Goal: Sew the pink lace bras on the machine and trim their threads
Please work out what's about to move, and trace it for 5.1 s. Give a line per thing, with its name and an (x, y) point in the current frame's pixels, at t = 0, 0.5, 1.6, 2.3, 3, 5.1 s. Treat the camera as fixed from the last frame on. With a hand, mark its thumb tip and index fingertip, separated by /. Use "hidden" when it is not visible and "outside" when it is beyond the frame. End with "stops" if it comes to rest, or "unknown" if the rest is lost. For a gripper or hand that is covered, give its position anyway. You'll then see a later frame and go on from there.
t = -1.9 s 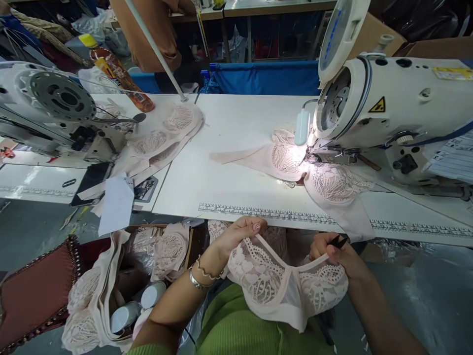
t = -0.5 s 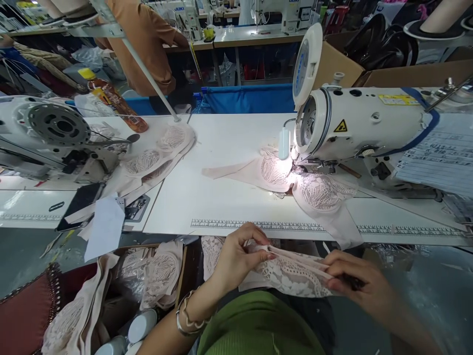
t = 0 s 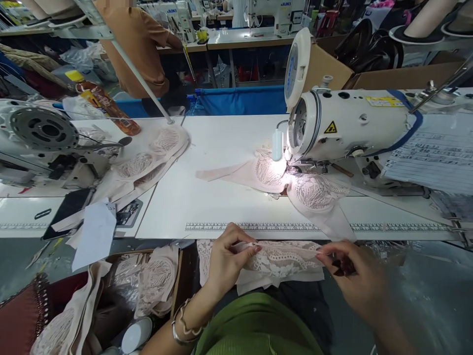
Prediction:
pink lace bra: (281, 264) (290, 276) (299, 266) (301, 268) (300, 267) (268, 267)
black and orange thread snips: (343, 264) hidden hidden (325, 260) hidden (304, 263)
left hand: (261, 244)/(255, 246) (281, 289)/(275, 255) (292, 266)/(285, 276) (304, 263)/(299, 264) (302, 254)/(304, 262) (245, 259)/(246, 261)
right hand: (322, 252)/(321, 253) (323, 270)/(332, 284) (313, 252)/(314, 264) (302, 253)/(313, 255) (315, 237)/(311, 249) (310, 263)/(306, 270)

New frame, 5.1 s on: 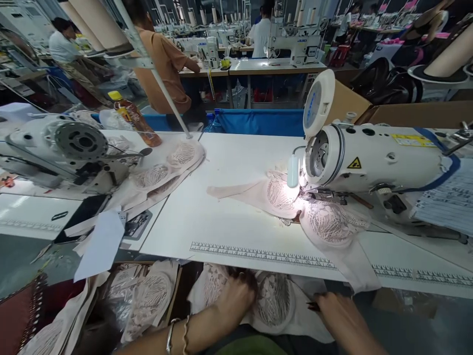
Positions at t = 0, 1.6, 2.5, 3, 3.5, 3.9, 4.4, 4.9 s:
pink lace bra: (275, 304) (267, 253) stops
black and orange thread snips: (316, 304) (317, 217) (314, 215) (316, 213) (318, 215) (315, 214) stops
left hand: (249, 289)/(251, 292) (282, 198)/(292, 204) unknown
right hand: (323, 305)/(318, 313) (320, 213)/(303, 203) (319, 212)/(306, 205) (320, 212)/(306, 205) (327, 211)/(307, 203) (328, 211)/(307, 203) (327, 211)/(304, 203) (325, 214)/(303, 202)

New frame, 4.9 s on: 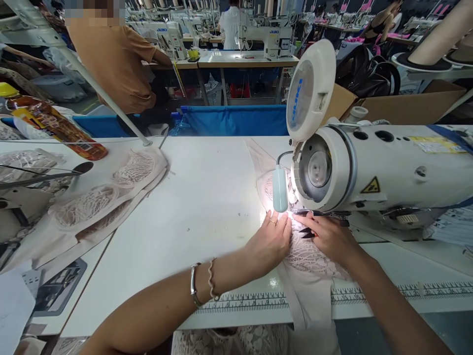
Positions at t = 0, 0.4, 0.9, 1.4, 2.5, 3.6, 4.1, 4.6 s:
pink lace bra: (294, 227) (294, 227) (291, 228) (286, 228) (277, 231) (268, 214) (265, 207) (263, 203)
black and orange thread snips: (307, 233) (306, 233) (306, 233) (305, 234) (312, 242) (312, 242) (313, 243) (319, 245)
left hand: (282, 233)/(289, 220) (278, 229)/(290, 217) (274, 224)/(289, 216) (269, 214)/(284, 211) (283, 225)/(282, 229) (275, 220)/(285, 224) (283, 224)/(280, 217) (283, 232)/(288, 235)
right hand: (319, 228)/(293, 216) (317, 230)/(290, 215) (315, 225)/(292, 217) (316, 228)/(292, 216) (319, 228)/(292, 224) (317, 227)/(292, 227) (314, 227)/(295, 231) (316, 227)/(301, 235)

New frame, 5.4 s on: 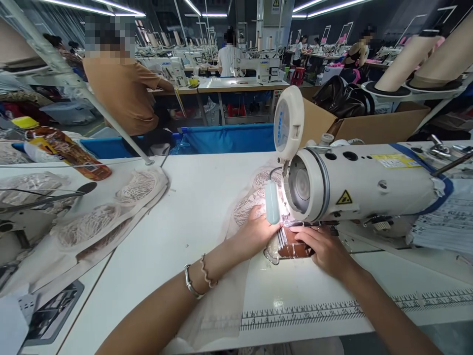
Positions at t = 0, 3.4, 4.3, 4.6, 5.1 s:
pink lace bra: (253, 205) hidden (252, 195) stops
pink lace bra: hidden hidden (258, 259) (261, 276) (313, 283)
black and orange thread snips: hidden hidden hidden (286, 293) (308, 251)

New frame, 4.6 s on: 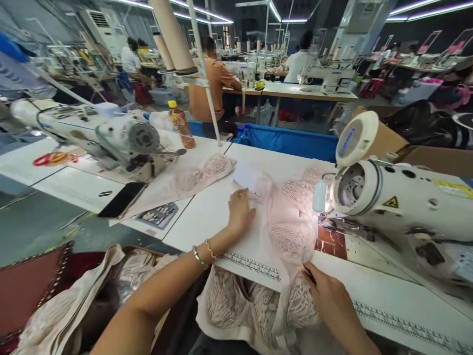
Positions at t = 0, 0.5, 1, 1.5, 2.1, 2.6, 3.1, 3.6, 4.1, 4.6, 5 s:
pink lace bra: (292, 251) (338, 272) (327, 268) (327, 268) (327, 269) (328, 269) (328, 271) (329, 270) (329, 267) (325, 256) (323, 255)
black and orange thread snips: (309, 273) (340, 250) (344, 238) (335, 240) (334, 239) (327, 243) (324, 246) (326, 242) (329, 244) (326, 238) (338, 270)
left hand: (258, 212)/(259, 194) (321, 273)/(335, 258) (328, 266)/(337, 256) (322, 252)/(321, 234) (323, 253)/(324, 235) (324, 254)/(321, 235) (323, 252)/(323, 233) (324, 253)/(323, 229) (314, 249)/(319, 244) (314, 240)/(311, 235) (318, 251)/(317, 243)
right hand: (304, 272)/(297, 273) (346, 250)/(338, 252) (335, 232)/(332, 234) (330, 236)/(331, 244) (331, 234)/(328, 237) (333, 237)/(325, 235) (333, 244)/(319, 229) (334, 240)/(322, 228) (342, 248)/(324, 231) (338, 241)/(325, 235) (336, 257)/(338, 270)

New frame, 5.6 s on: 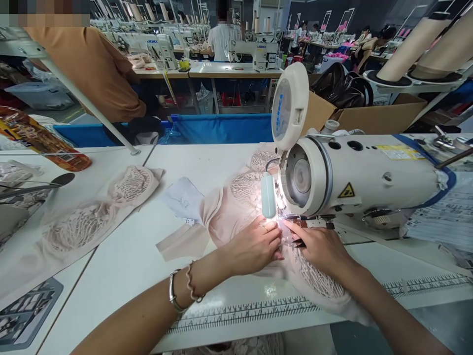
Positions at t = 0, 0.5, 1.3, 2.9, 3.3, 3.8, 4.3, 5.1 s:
pink lace bra: (246, 185) (246, 185) (246, 185) (242, 181) (191, 172) (185, 170) outside hidden
pink lace bra: (287, 256) (287, 251) (290, 247) (285, 234) stops
black and orange thread snips: (298, 244) (300, 241) (312, 245) (314, 258) (242, 246) (234, 206) (262, 265) outside
left hand: (286, 255)/(277, 244) (284, 254)/(279, 234) (283, 248)/(281, 232) (244, 169)/(233, 164) (154, 145)/(179, 139) (144, 148)/(167, 137) (139, 353)/(175, 295) outside
right hand: (309, 243)/(283, 221) (309, 237)/(284, 225) (312, 243)/(298, 232) (311, 254)/(303, 249) (240, 225)/(239, 250) (235, 184)/(237, 201) (257, 270)/(244, 284) outside

